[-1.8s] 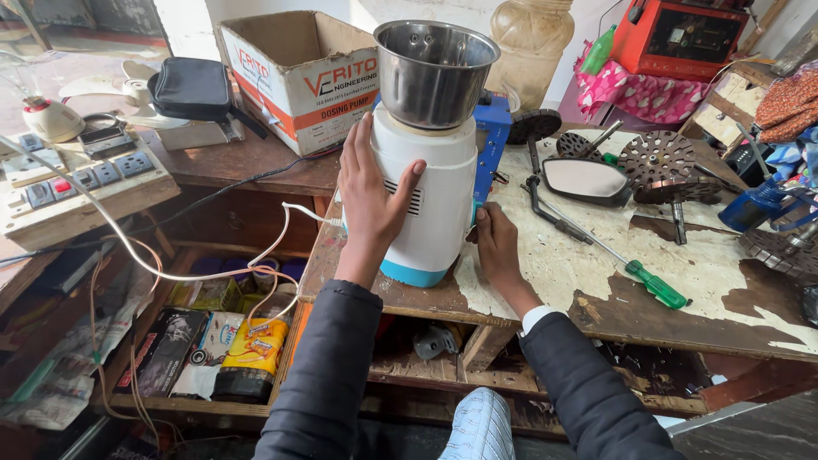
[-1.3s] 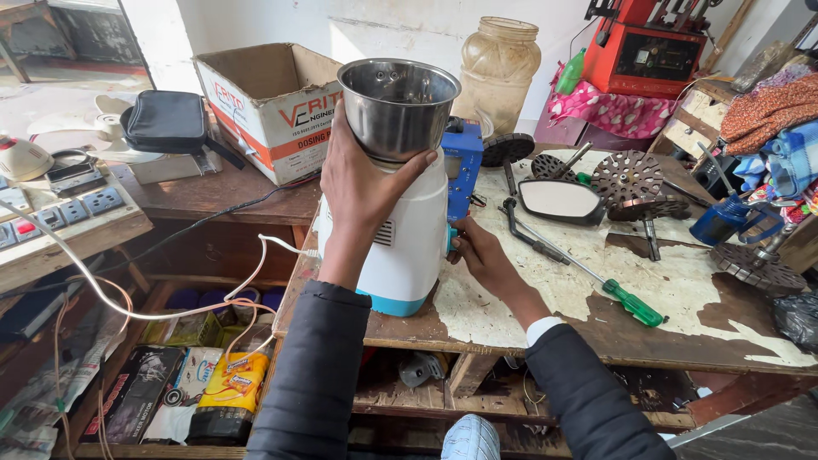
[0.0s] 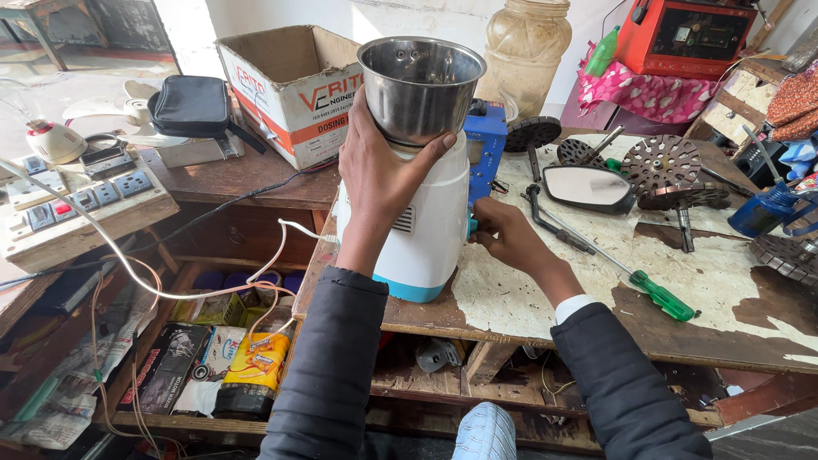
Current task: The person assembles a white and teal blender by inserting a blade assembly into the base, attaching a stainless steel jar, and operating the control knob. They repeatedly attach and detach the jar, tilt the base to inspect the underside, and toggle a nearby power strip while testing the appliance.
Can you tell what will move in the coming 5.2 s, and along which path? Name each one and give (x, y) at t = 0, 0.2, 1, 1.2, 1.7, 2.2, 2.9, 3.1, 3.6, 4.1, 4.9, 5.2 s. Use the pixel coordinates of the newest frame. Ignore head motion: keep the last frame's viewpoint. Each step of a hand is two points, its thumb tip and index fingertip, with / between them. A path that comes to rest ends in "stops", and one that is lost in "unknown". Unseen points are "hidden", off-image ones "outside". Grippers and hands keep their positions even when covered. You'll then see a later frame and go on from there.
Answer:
left hand: (453, 141)/(361, 84) (453, 139)/(362, 83) (443, 136)/(353, 86) (438, 135)/(349, 89) (439, 133)/(354, 89) (437, 133)/(352, 91) (436, 131)/(350, 88) (437, 131)/(348, 88) (437, 127)/(349, 85) (433, 120)/(346, 78) (436, 123)/(350, 79) (435, 129)/(358, 85)
right hand: (476, 236)/(478, 224) (480, 237)/(473, 221) (470, 236)/(471, 217) (468, 235)/(469, 218) (468, 233)/(469, 221) (470, 232)/(464, 215) (468, 233)/(464, 215) (473, 231)/(468, 215) (473, 228)/(468, 212) (471, 228)/(469, 214) stops

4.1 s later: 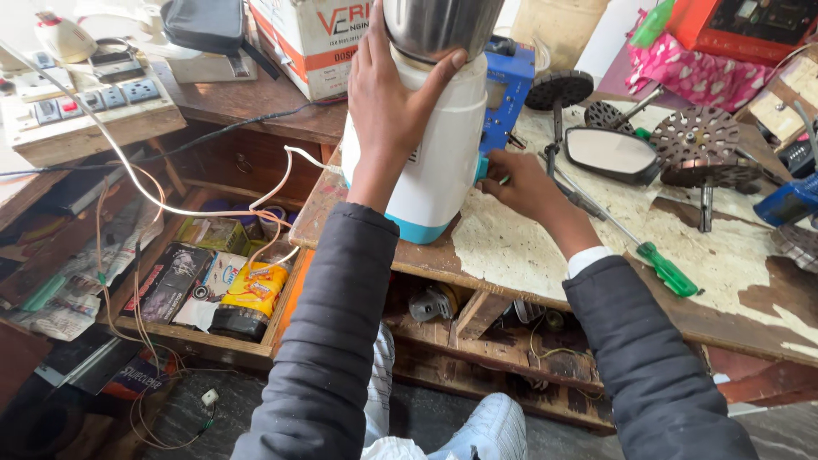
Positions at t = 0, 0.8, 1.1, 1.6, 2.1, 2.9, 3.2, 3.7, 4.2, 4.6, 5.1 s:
stainless steel blender jar: (442, 20) (448, 4) (450, 12) (453, 17) (449, 2) (453, 19) (452, 20) (445, 12) (448, 30) stops
white and teal blender base: (423, 148) (422, 151) (423, 156) (428, 161) (425, 152) (426, 163) (424, 164) (421, 161) (425, 173) stops
left hand: (458, 62)/(372, 1) (462, 65)/(376, 2) (460, 71)/(384, 12) (460, 81)/(397, 17) (457, 68)/(392, 3) (458, 84)/(395, 18) (457, 86)/(395, 18) (451, 76)/(390, 17) (455, 130)/(395, 65) (445, 140)/(387, 75) (442, 143)/(385, 80)
right hand: (481, 187)/(481, 172) (485, 186)/(480, 176) (485, 188)/(482, 179) (491, 188)/(488, 178) (487, 168)/(481, 187) (476, 195)/(479, 188) (489, 172)/(488, 189) (489, 168)/(487, 184) (483, 203)/(486, 209) (479, 205)/(480, 228) (475, 209)/(474, 230)

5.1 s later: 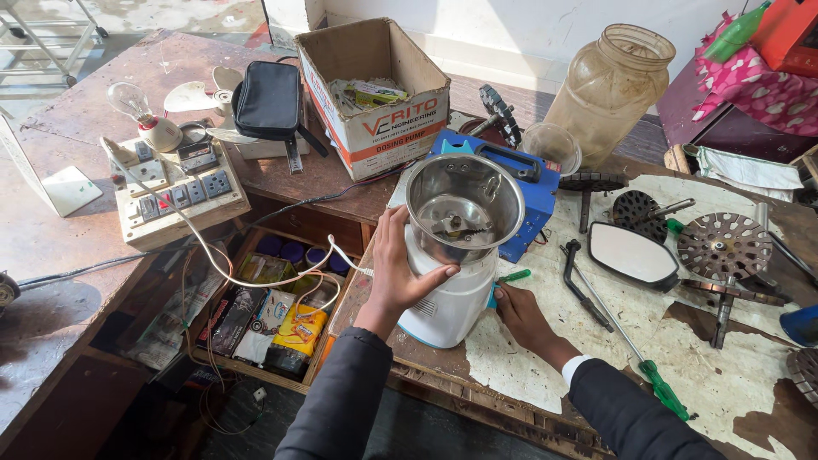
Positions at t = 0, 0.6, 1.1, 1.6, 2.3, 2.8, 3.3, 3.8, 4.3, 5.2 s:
white and teal blender base: (444, 291) (444, 291) (446, 292) (446, 291) (444, 289) (440, 277) (444, 279) (442, 273) (442, 268) (438, 253)
left hand: (458, 267)/(412, 204) (459, 264)/(413, 201) (461, 264)/(414, 201) (464, 264)/(415, 200) (460, 259)/(415, 197) (461, 234)/(416, 175) (461, 234)/(422, 176) (455, 228)/(423, 180) (451, 220)/(420, 182) (406, 263)/(382, 214)
right hand: (495, 289)/(495, 303) (521, 185)/(522, 187) (468, 216)/(456, 210) (471, 217)/(465, 208) (524, 202)/(522, 189) (498, 289)/(503, 265) (508, 283)/(515, 272) (510, 280)/(517, 269) (507, 279)/(510, 264) (499, 284)/(506, 262)

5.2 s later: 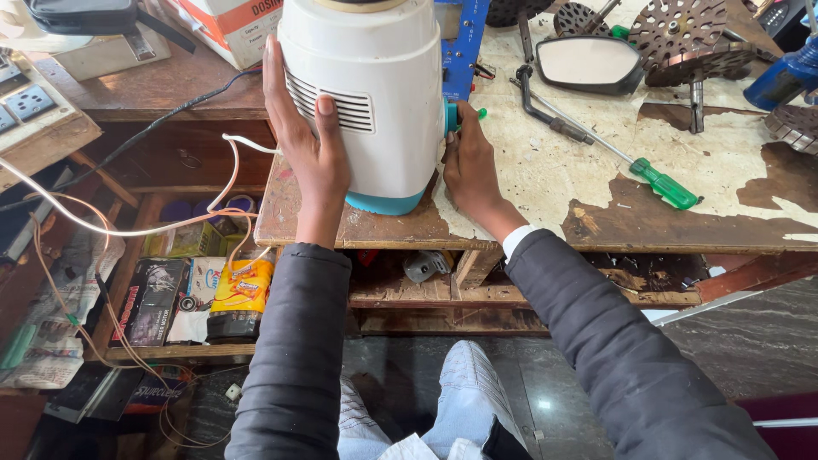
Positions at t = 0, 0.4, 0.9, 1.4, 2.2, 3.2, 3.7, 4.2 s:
white and teal blender base: (368, 102) (368, 105) (372, 107) (375, 105) (385, 97) (386, 92) stops
left hand: (324, 102)/(272, 51) (323, 144)/(278, 91) (327, 143)/(278, 93) (328, 142)/(282, 98) (337, 133)/(288, 99) (333, 137)/(291, 103) (335, 139)/(293, 107) unknown
right hand: (454, 137)/(454, 101) (452, 144)/(455, 103) (457, 144)/(456, 103) (457, 134)/(454, 105) (465, 133)/(461, 87) (466, 105)/(463, 131) stops

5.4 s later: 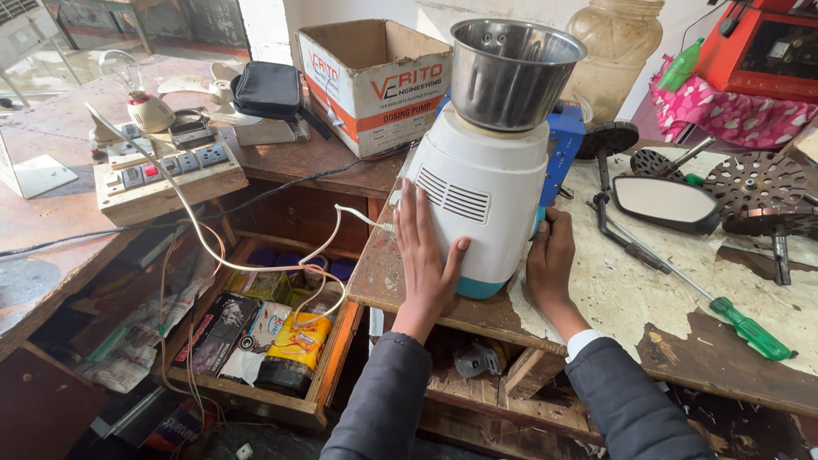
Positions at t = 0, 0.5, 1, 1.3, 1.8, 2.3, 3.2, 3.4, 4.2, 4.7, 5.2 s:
white and teal blender base: (476, 199) (474, 199) (478, 197) (479, 198) (484, 197) (494, 199) (487, 204) (483, 204) (478, 204) stops
right hand: (544, 219)/(539, 213) (540, 221)/(533, 220) (544, 225)/(539, 213) (542, 223)/(540, 215) (543, 222)/(547, 202) (548, 222)/(577, 172) (550, 236)/(551, 197) (548, 230)/(544, 209) (550, 217)/(538, 228) stops

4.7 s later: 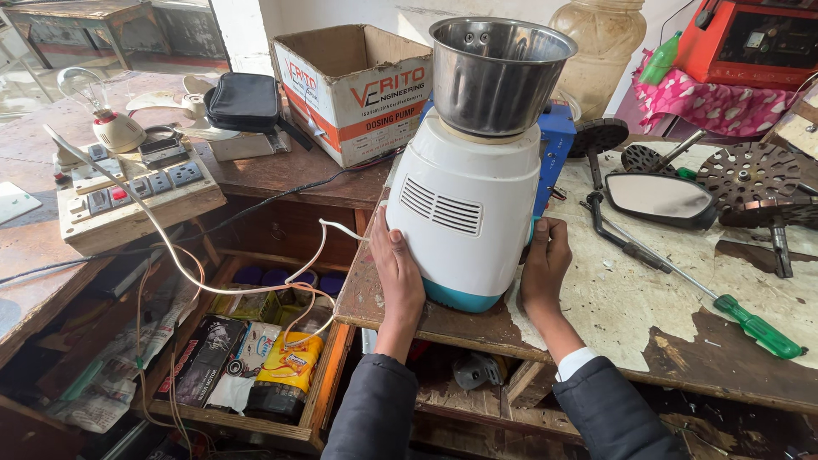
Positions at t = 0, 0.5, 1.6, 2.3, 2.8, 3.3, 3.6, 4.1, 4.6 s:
stainless steel blender jar: (496, 74) (496, 74) (500, 76) (483, 74) (487, 70) (492, 71) (487, 72) (501, 47) (632, 143)
left hand: (394, 231)/(383, 206) (397, 232)/(382, 205) (408, 234)/(388, 200) (408, 235)/(388, 203) (411, 179)/(402, 134) (470, 152)/(421, 116) (465, 149)/(418, 116) (465, 149)/(416, 120) (458, 152)/(415, 125)
right hand: (543, 220)/(531, 232) (542, 221)/(530, 230) (487, 99)/(568, 28) (456, 71)/(517, 96) (448, 67)/(518, 102) (468, 75)/(524, 107) (462, 70)/(523, 100) (479, 19)/(520, 55) (683, 104)/(680, 144)

